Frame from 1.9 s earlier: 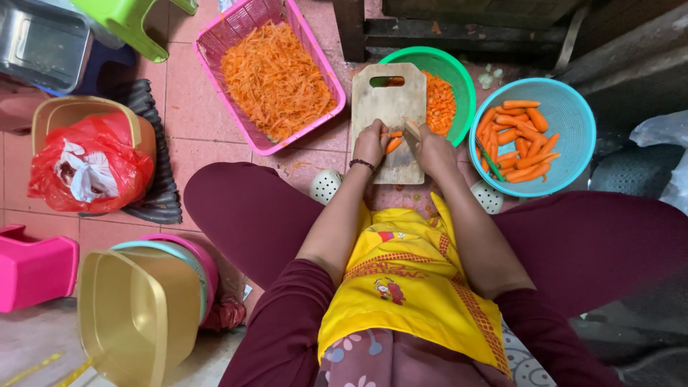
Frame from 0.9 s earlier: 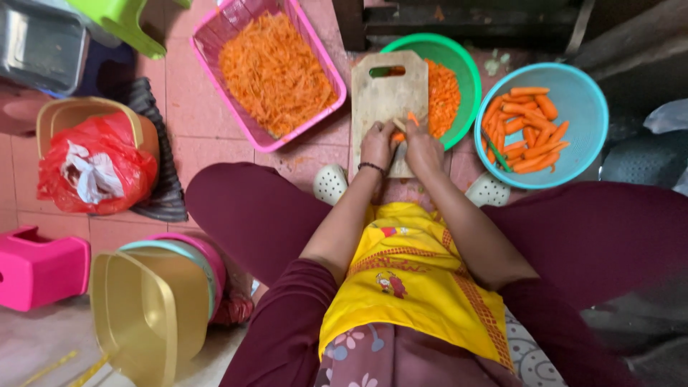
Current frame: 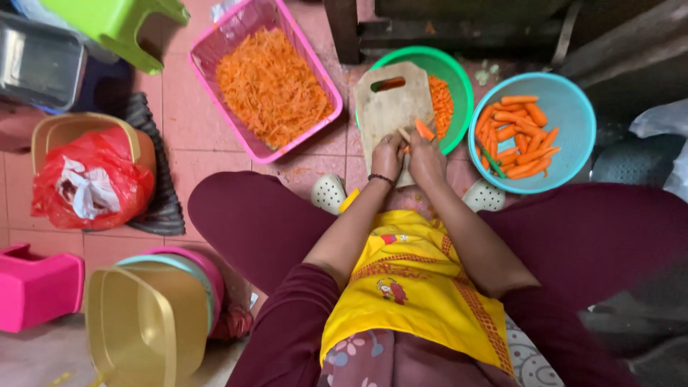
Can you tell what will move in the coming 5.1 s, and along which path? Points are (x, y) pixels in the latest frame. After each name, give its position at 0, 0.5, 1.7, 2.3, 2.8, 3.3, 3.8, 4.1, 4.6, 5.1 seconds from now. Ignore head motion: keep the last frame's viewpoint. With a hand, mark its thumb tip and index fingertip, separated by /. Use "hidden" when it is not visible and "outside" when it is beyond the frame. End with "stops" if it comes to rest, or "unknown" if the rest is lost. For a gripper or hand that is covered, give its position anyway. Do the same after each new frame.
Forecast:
kitchen knife: (405, 135) (409, 139) (419, 127) (410, 122) (410, 126) (407, 131) (417, 131) (414, 129) (407, 128) (404, 129)
peeled carrot: (405, 148) (401, 150) (406, 138) (406, 139) (403, 140) (401, 140) (400, 134) (405, 137) stops
left hand: (405, 150)/(402, 147) (404, 149)/(401, 149) (405, 138)/(403, 130) (406, 140)/(403, 134) (399, 139)/(399, 135) (398, 137)/(397, 134) (395, 141)/(398, 128) (402, 147)/(402, 135) (403, 144)/(400, 136) (401, 143)/(398, 139)
right hand: (414, 149)/(413, 142) (418, 148)/(422, 144) (424, 133)/(429, 125) (417, 138)/(419, 132) (417, 141)/(420, 134) (411, 147)/(412, 137) (421, 143)/(425, 138) (420, 142)/(420, 136) (414, 141)/(416, 132) (416, 143)/(414, 137)

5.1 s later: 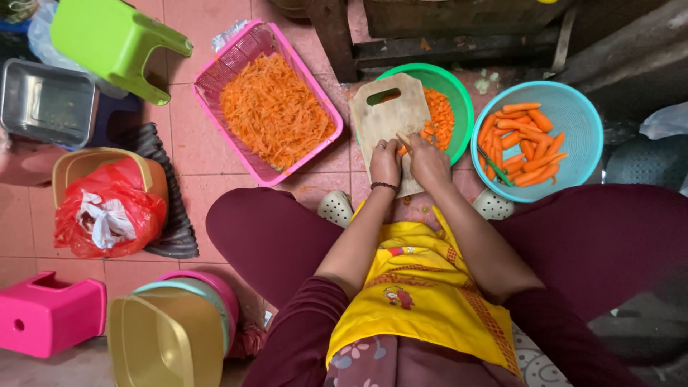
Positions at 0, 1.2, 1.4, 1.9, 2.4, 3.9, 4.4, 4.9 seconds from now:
kitchen knife: (404, 140) (400, 146) (421, 132) (405, 120) (513, 80) (426, 137) (409, 136) (421, 171)
wooden cutting board: (393, 134) (404, 127) (407, 125) (406, 124) (402, 124) (389, 130) stops
peeled carrot: (403, 151) (424, 134) hidden hidden hidden hidden hidden hidden
peeled carrot: hidden hidden hidden hidden hidden (400, 149) (403, 152) (388, 140)
left hand: (402, 153)/(399, 149) (378, 147)/(370, 135) (381, 143)/(362, 133) (380, 141)/(365, 131) (374, 140)/(360, 127) (404, 158)/(400, 141) (403, 157)/(404, 150) (391, 141)/(382, 125)
right hand: (416, 153)/(414, 147) (407, 154)/(406, 143) (432, 135)/(434, 121) (403, 130)/(407, 122) (509, 93)/(511, 93) (428, 154)/(431, 140) (415, 151)/(416, 136) (430, 182)/(433, 174)

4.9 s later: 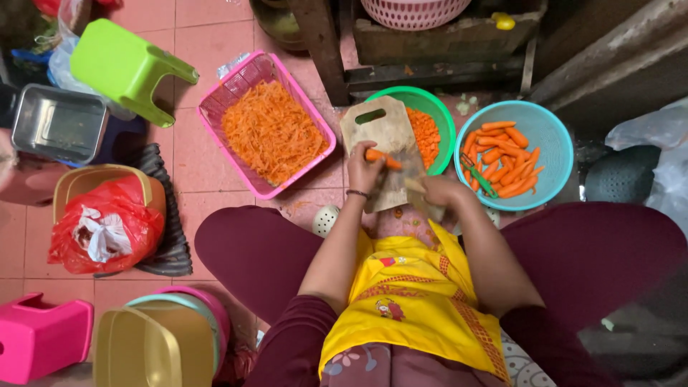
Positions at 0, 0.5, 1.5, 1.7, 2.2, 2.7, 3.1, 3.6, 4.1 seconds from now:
kitchen knife: (414, 188) (394, 157) (393, 159) (391, 158) (387, 161) (394, 161) (387, 162) stops
peeled carrot: (382, 159) (389, 170) (387, 172) stops
left hand: (385, 160)/(375, 145) (392, 176)/(387, 167) (389, 173)/(384, 164) (389, 174)/(385, 167) (390, 175)/(385, 167) (384, 174)/(382, 168) stops
right hand: (423, 198)/(425, 191) (401, 171)/(401, 158) (398, 172)/(403, 169) (396, 169)/(399, 168) (395, 174)/(394, 162) (396, 175)/(401, 164) (393, 176)/(393, 170) (391, 177)/(396, 174) (391, 176)/(395, 165)

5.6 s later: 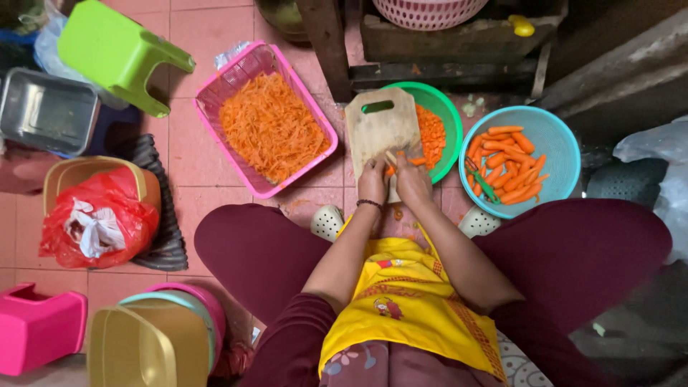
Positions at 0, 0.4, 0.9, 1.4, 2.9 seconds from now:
kitchen knife: (391, 158) (394, 159) (395, 158) (405, 163) (400, 153)

